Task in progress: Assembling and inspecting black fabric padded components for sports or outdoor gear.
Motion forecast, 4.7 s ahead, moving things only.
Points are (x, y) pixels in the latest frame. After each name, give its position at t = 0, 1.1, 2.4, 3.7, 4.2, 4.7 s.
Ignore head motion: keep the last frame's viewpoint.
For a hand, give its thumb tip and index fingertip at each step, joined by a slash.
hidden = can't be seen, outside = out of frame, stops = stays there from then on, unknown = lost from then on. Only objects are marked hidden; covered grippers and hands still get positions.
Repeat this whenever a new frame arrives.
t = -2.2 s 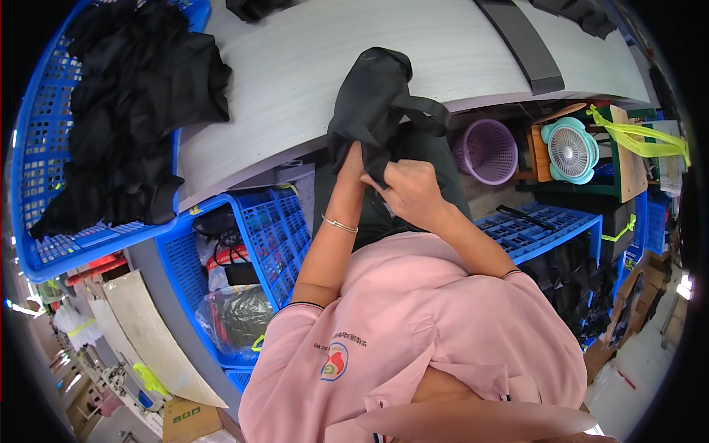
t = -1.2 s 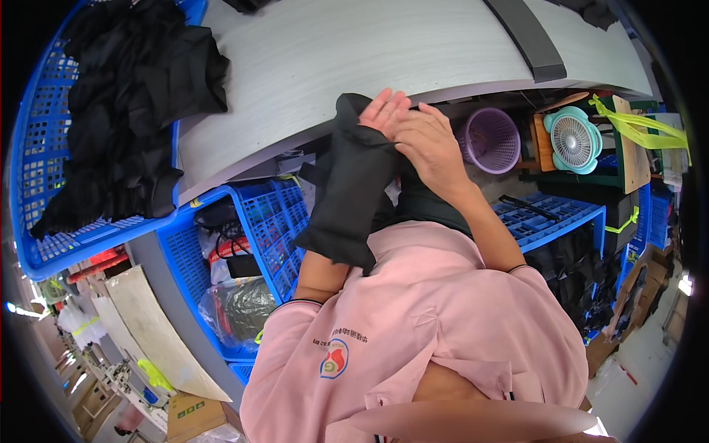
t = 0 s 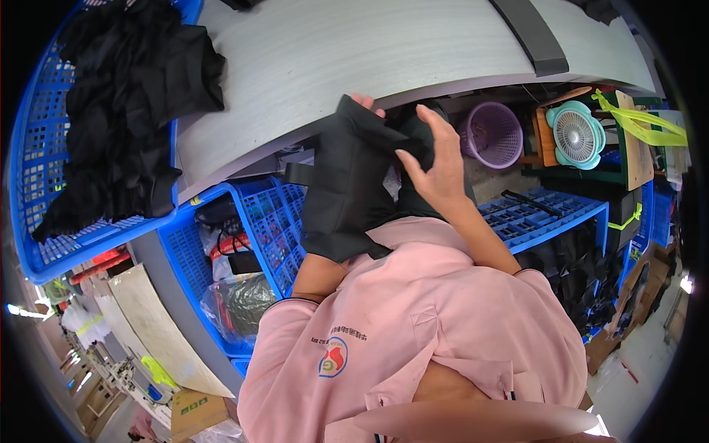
black fabric sleeve with strap loop: (349, 183) (393, 171) (386, 43) (382, 35) (381, 31) (380, 25)
left hand: (353, 110)/(359, 97) (401, 157)/(394, 128) (339, 124)/(344, 116) (341, 65)/(333, 55) (346, 68)/(323, 52) (355, 60)/(346, 43)
right hand: (407, 149)/(426, 110) (448, 101)/(435, 96) (462, 39)/(463, 25) (426, 54)/(431, 49) (422, 57)/(432, 55) (430, 64)/(435, 43)

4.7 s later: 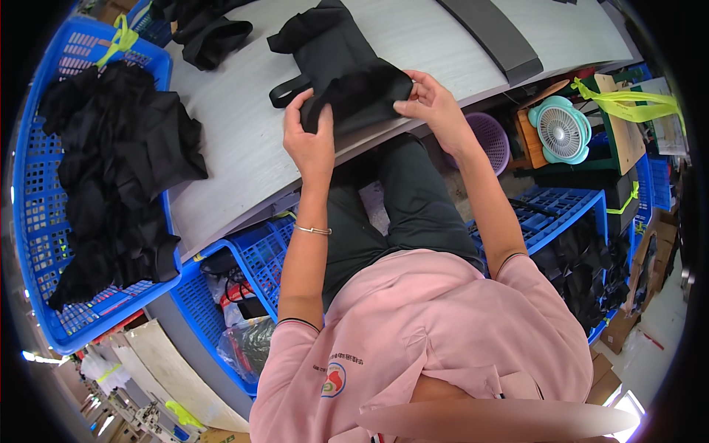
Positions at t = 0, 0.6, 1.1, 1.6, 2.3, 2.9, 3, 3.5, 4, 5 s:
black fabric sleeve with strap loop: (341, 69) (335, 71) (332, 71) (332, 71) (332, 71) (346, 55) (359, 65) (409, 88) (418, 97) (372, 93)
dark gray foam pad: (493, 35) (493, 35) (489, 24) (431, 166) (410, 170) (400, 152) (401, 176) (415, 169) (425, 181) hidden
left hand: (323, 111)/(311, 95) (318, 109)/(295, 91) (343, 159)/(318, 143) (415, 170)/(446, 171) (429, 184)/(423, 162) (355, 118)/(365, 77) (381, 132)/(403, 97) (417, 188)/(387, 138) (395, 178)/(396, 133) (347, 169)/(345, 149)
right hand: (397, 102)/(400, 76) (434, 73)/(447, 53) (494, 44)/(500, 46) (441, 213)/(441, 201) (438, 208)/(444, 178) (418, 161)/(412, 131) (407, 140)/(403, 118) (431, 105)/(415, 96) (430, 114)/(412, 103) (389, 150)/(383, 129)

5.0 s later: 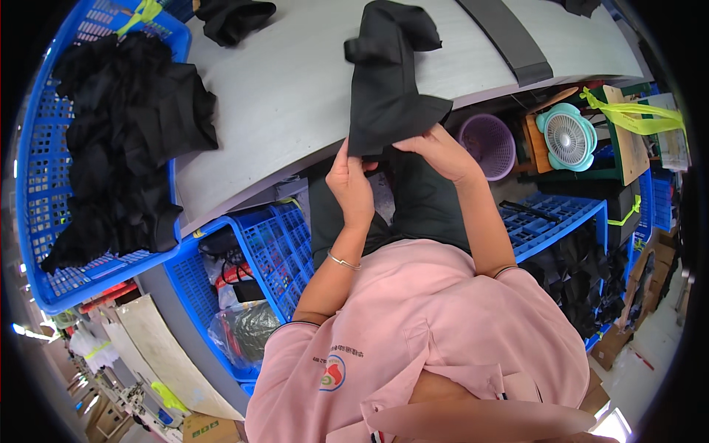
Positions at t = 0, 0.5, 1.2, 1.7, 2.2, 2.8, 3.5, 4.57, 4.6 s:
black fabric sleeve with strap loop: (388, 80) (386, 66) (390, 82) (369, 133) (394, 179) (421, 164) hidden hidden hidden
black fabric sleeve with strap loop: (236, 20) (236, 20) (236, 20) (236, 20) (236, 20) (236, 20) (236, 20) (327, 60) (339, 63)
left hand: (358, 150)/(357, 132) (396, 157)/(403, 154) (360, 153)/(353, 148) (362, 158)/(354, 141) (346, 165)/(357, 159) (379, 171)/(387, 153) (353, 164)/(356, 151) (327, 81)/(326, 80) (338, 90)/(337, 87)
right hand: (400, 135)/(396, 115) (382, 153)/(372, 123) (376, 152)/(375, 136) (409, 210)/(406, 201) (431, 166)/(423, 174) (461, 173)/(457, 181) (612, 246)/(618, 259) (374, 129)/(367, 112) (372, 126)/(365, 109)

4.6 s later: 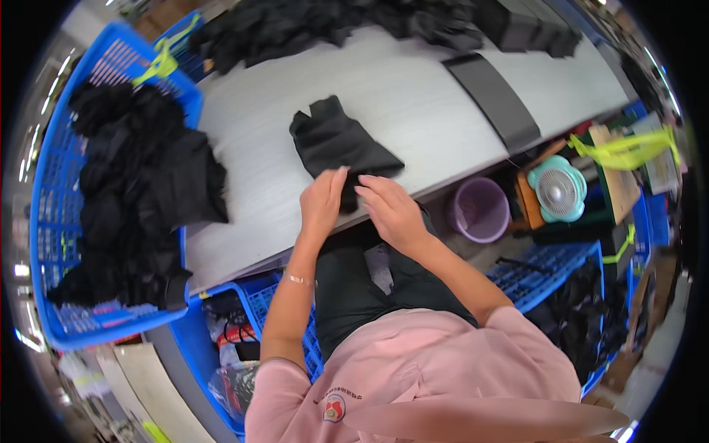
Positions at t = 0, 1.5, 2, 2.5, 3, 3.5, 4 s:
black fabric sleeve with strap loop: (341, 144) (462, 233) (427, 204) (369, 218) (387, 261) (451, 334) (407, 299)
left hand: (341, 172)/(340, 168) (439, 265)/(418, 219) (379, 211)/(385, 206) (333, 172)/(335, 172) (337, 210)/(359, 215) (424, 319)/(444, 298) (393, 291)/(405, 271)
right hand: (372, 208)/(366, 193) (435, 193)/(429, 178) (406, 170)/(406, 161) (409, 263)/(412, 238) (419, 214)/(417, 222) (349, 281)/(356, 287) (422, 231)/(400, 261)

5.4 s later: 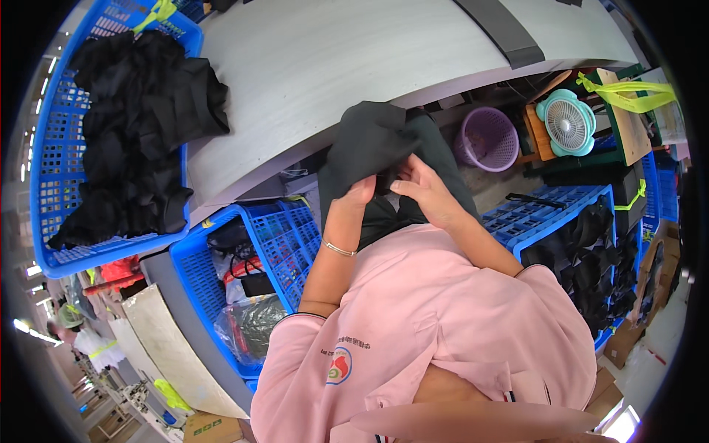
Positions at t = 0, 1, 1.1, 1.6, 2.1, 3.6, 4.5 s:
black fabric sleeve with strap loop: (371, 144) (376, 187) (346, 234) (342, 242) (369, 182) (357, 77) (366, 54)
left hand: (361, 143)/(366, 125) (339, 143)/(365, 107) (324, 124)/(361, 90) (325, 143)/(327, 119) (385, 151)/(383, 130) (298, 118)/(299, 112) (387, 93)/(381, 84)
right hand: (394, 186)/(384, 156) (362, 285)/(359, 274) (361, 311)/(357, 301) (386, 214)/(394, 202) (418, 120)/(401, 120) (421, 79)/(419, 71) (396, 90)/(394, 75)

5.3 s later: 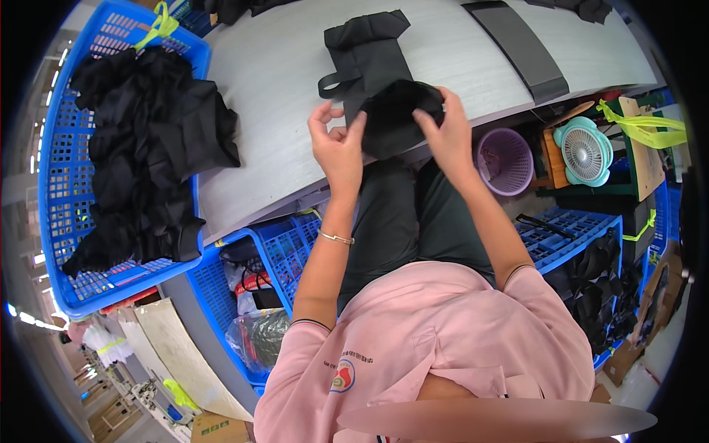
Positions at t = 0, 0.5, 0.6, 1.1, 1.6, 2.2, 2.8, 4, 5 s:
black fabric sleeve with strap loop: (377, 83) (372, 75) (372, 75) (372, 75) (372, 75) (372, 75) (362, 63) (431, 112) (403, 104)
dark gray foam pad: (520, 49) (520, 49) (517, 43) (501, 59) (467, 185) (417, 167) (418, 156) (448, 180) hidden
left hand: (361, 119)/(336, 106) (344, 126)/(313, 108) (342, 135)/(312, 119) (399, 171)/(408, 158) (457, 199)/(481, 189) (445, 199)/(437, 185) (363, 123)/(368, 83) (413, 186)/(418, 151) (371, 178)/(368, 155)
right hand: (419, 113)/(432, 89) (486, 68)/(500, 50) (516, 67)/(531, 54) (506, 112)/(511, 108) (471, 247)/(467, 246) (453, 223)/(464, 196) (441, 190)/(439, 157) (454, 138)/(440, 122) (411, 161)/(401, 145)

